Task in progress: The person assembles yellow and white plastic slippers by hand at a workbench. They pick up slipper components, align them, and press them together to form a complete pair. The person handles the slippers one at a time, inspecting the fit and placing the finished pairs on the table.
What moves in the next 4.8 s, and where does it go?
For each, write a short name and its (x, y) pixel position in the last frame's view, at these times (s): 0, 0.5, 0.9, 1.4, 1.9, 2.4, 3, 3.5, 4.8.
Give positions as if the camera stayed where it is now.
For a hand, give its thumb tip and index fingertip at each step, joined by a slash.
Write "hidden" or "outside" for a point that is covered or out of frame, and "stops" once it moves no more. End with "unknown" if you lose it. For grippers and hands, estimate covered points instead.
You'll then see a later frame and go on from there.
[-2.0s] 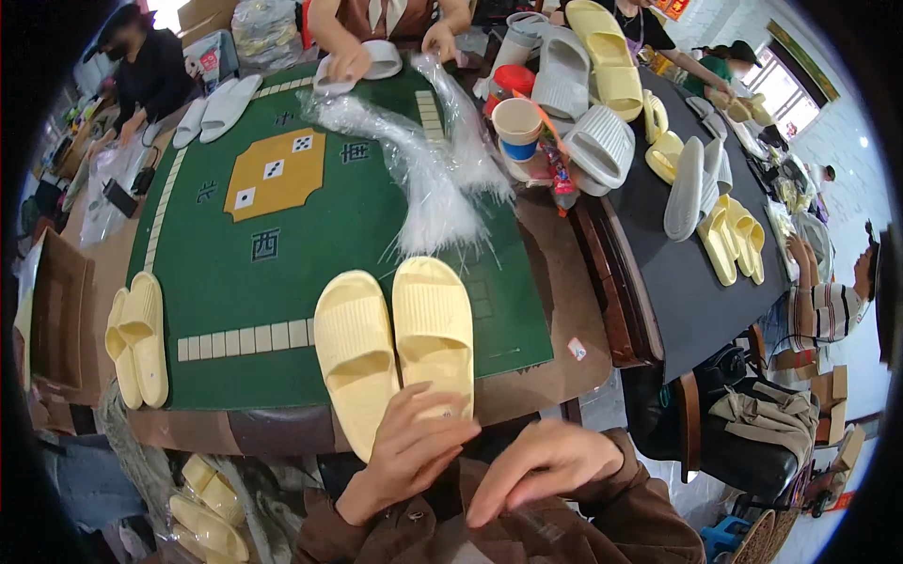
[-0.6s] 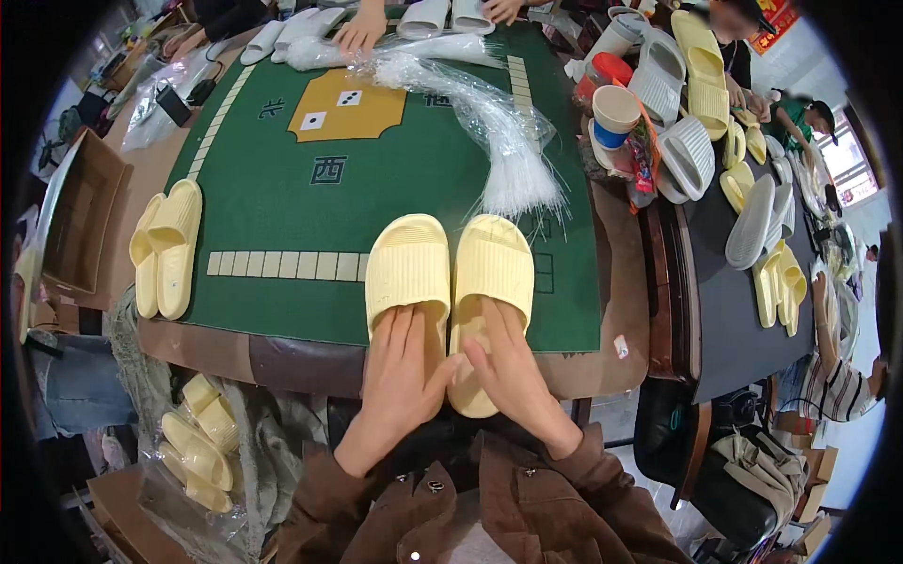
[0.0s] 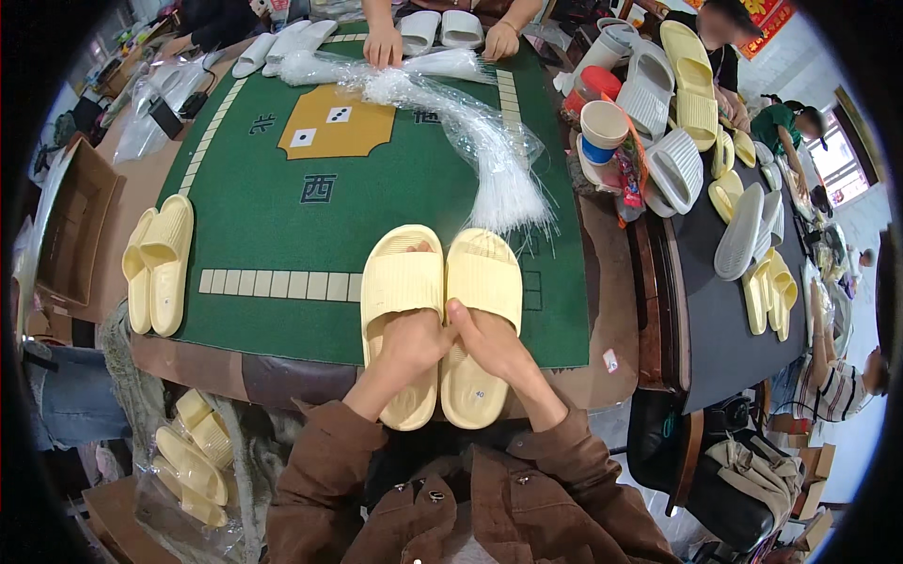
yellow slipper (left foot): (404, 319) (397, 342) (394, 348) (394, 346) (395, 343) (402, 336) (405, 336) (401, 337) (397, 337)
yellow slipper (right foot): (481, 321) (480, 346) stops
left hand: (458, 320)/(433, 330) (451, 356)/(433, 349) (450, 360)/(422, 348) (395, 404)/(399, 380) (461, 364)/(422, 365) (457, 354)/(438, 352) (467, 344)/(445, 333) (460, 347)/(439, 337) (460, 348)/(435, 344)
right hand: (452, 299)/(450, 323) (438, 349)/(454, 363) (430, 352)/(457, 366) (432, 354)/(460, 368) (452, 340)/(453, 360) (439, 348)/(450, 360) (494, 382)/(478, 356) (513, 398)/(494, 378) (515, 286)/(528, 285)

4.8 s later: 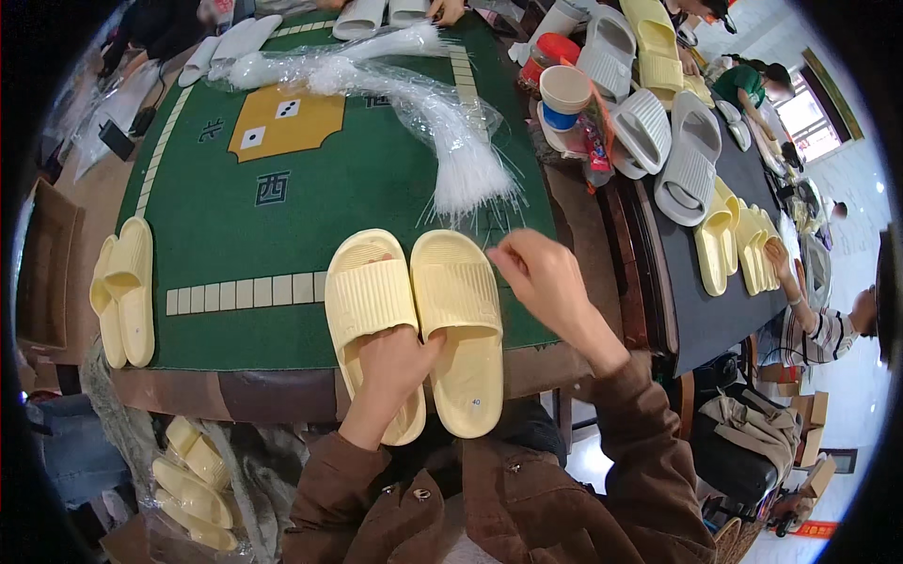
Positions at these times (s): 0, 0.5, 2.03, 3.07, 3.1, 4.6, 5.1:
yellow slipper (left foot): (374, 330) (377, 329) (393, 326) (397, 343) stops
blue and white paper cup: (563, 99) (563, 99) (563, 99) (563, 99) (563, 99) (563, 99) (569, 172)
thin plastic tie: (488, 251) (477, 249) (405, 242) (405, 218) (405, 219) (394, 237) hidden
left hand: (440, 335)/(414, 333) (438, 331)/(413, 325) (422, 365)/(408, 342) (382, 230)/(392, 223) (384, 231)/(394, 222) (393, 239)/(394, 253) (397, 372)/(413, 343)
right hand: (490, 264)/(504, 261) (483, 245)/(496, 249) (406, 228)/(409, 223) (423, 225)/(423, 204) (425, 225)/(424, 206) (404, 241)/(404, 229) (538, 186)/(540, 138)

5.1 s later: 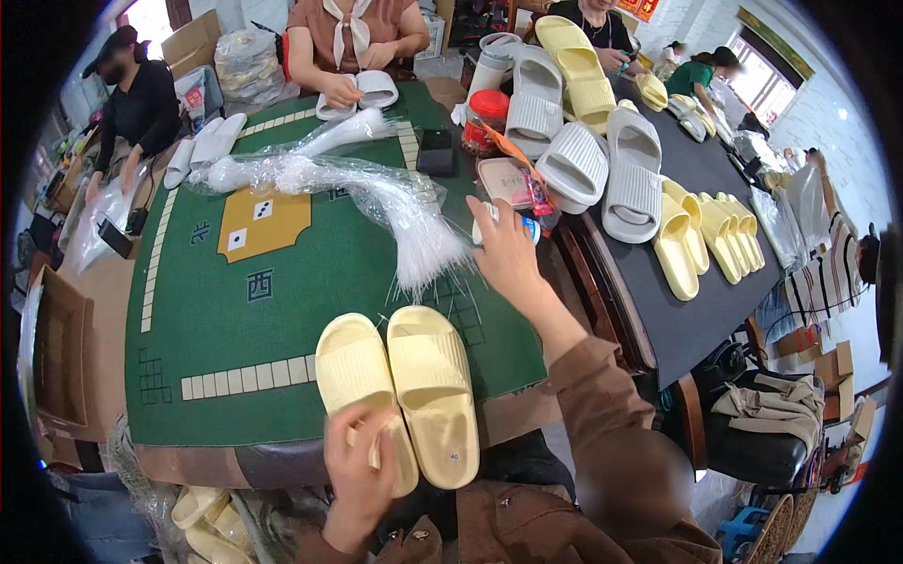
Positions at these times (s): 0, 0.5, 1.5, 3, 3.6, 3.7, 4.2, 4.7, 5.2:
yellow slipper (left foot): (360, 395) (354, 396) (353, 394) (126, 396) hidden hidden hidden hidden hidden
yellow slipper (right foot): (433, 392) (431, 391) (432, 392) (151, 377) hidden hidden hidden hidden hidden
white slipper (left foot): (574, 162) (574, 162) (574, 162) (367, 428) (370, 421) (372, 421) (372, 419) (370, 417) (376, 433)
white slipper (right foot): (566, 188) (566, 188) (566, 188) (328, 380) (323, 369) (325, 368) (328, 365) (326, 365) (348, 376)
blue and white paper cup: (505, 227) (487, 172) (498, 158) (498, 158) (484, 226) (486, 225) (501, 169) (523, 158) (517, 166)
left hand: (379, 435)/(387, 408) (426, 448)/(410, 410) (429, 450)/(410, 411) (333, 437)/(313, 394) (376, 448)/(329, 405) (378, 446)/(330, 403) (378, 448)/(329, 403) (375, 447)/(303, 411) (365, 455)/(322, 411)
right hand: (485, 244)/(476, 201) (479, 187)/(511, 129) (559, 211)/(558, 169) (461, 475)/(428, 470) (491, 256)/(472, 206) (489, 255)/(474, 196) (496, 176)/(531, 135) (523, 183)/(561, 142) (346, 383)/(311, 335)

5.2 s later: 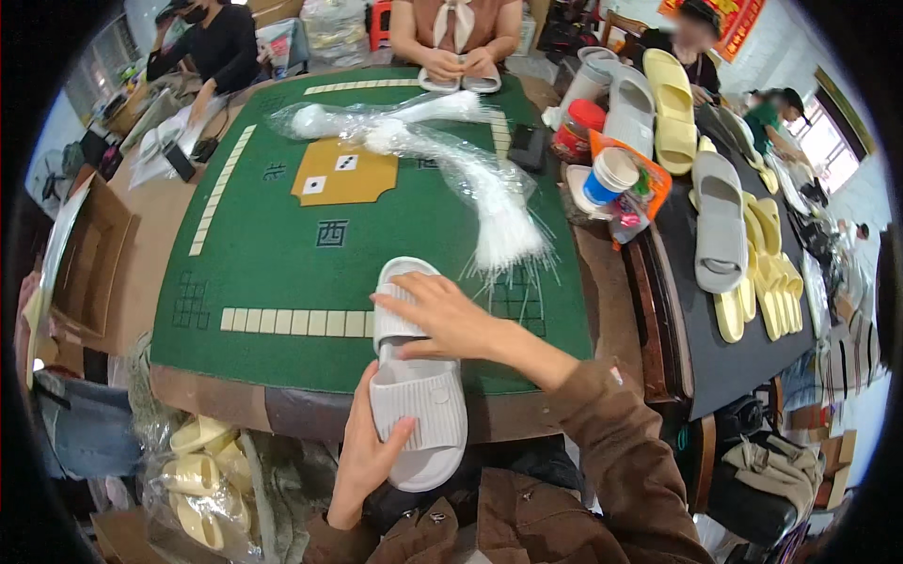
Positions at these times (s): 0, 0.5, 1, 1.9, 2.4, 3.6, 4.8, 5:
white slipper (left foot): (420, 402) (318, 413) (349, 355) (363, 344) (383, 335) (375, 330) stops
white slipper (right foot): (413, 338) (442, 342) (450, 359) stops
clear bag of white plastic ties: (473, 169) (473, 169) (473, 169) (423, 186) (436, 182) stops
left hand: (409, 421)/(373, 369) (252, 449)/(272, 396) (368, 329)/(378, 303) (416, 373)/(418, 318) (422, 359)/(429, 306) (349, 469)/(334, 455) (338, 450)/(343, 444) (341, 449)/(346, 443)
right hand: (404, 347)/(382, 291) (440, 311)/(400, 282) (434, 328)/(418, 280) (495, 217)/(466, 185) (532, 318)/(525, 273) (565, 444)/(559, 440) (540, 438)/(544, 432) (542, 436)/(547, 433)

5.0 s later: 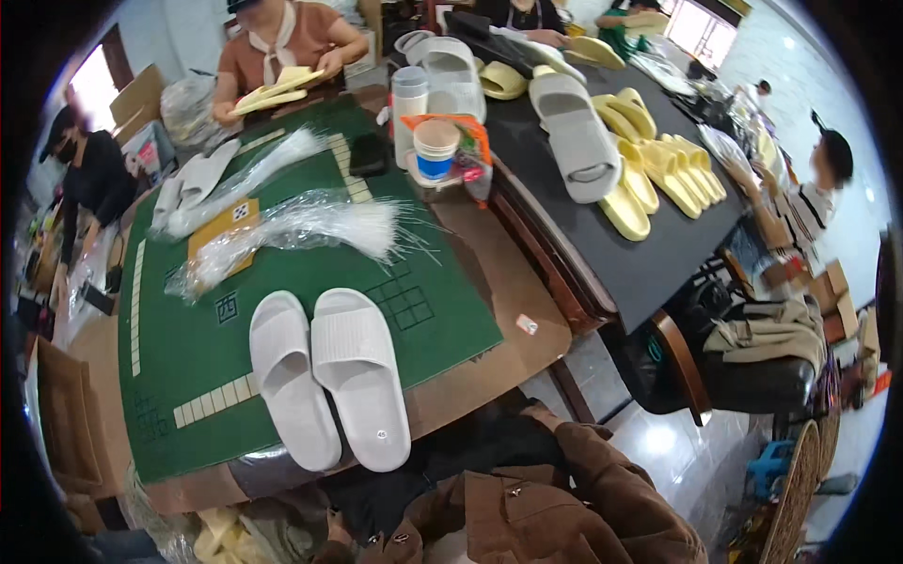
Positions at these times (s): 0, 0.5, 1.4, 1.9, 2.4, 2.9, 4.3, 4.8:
white slipper (left foot): (292, 378) (292, 378) (292, 378) (292, 378) (321, 394) (317, 398) (322, 403) (329, 396)
white slipper (right foot): (360, 375) (360, 375) (360, 375) (360, 375) (394, 394) (392, 397) (394, 396) (399, 386)
left hand: (339, 502)/(343, 495) (345, 503)/(346, 496) (342, 524)/(340, 511) (323, 441)/(317, 413) (383, 421)/(365, 392) (372, 434)/(359, 403) (349, 440)/(349, 443) (379, 411)/(342, 376)
right hand: (513, 411)/(519, 405) (519, 411)/(523, 408) (545, 436)/(539, 446) (469, 241)/(464, 241) (455, 227)/(457, 224) (688, 317)/(666, 315) (391, 420)/(380, 394) (368, 380)/(371, 373)

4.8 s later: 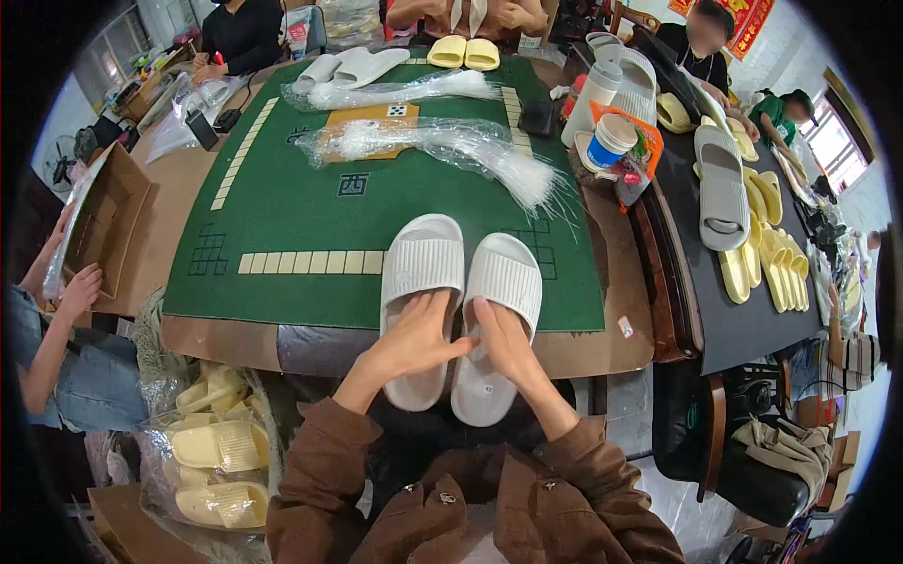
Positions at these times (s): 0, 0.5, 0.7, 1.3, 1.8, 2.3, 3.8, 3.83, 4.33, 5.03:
thin plastic tie: hidden hidden hidden (502, 252) (472, 251) (438, 240) (448, 228) stops
left hand: (471, 337)/(447, 291) (472, 328)/(457, 303) (474, 332)/(458, 308) (477, 311)/(456, 304) (478, 313)/(461, 308) (476, 318)/(461, 313) (440, 228)/(442, 228) (440, 227)/(442, 227) (443, 229)/(447, 230) (444, 236)/(443, 237)
right hand: (475, 304)/(472, 302) (453, 319)/(470, 314) (454, 334)/(473, 317) (507, 255)/(508, 254) (473, 253)/(479, 250) (453, 245)/(449, 242) (460, 237)/(461, 230) stops

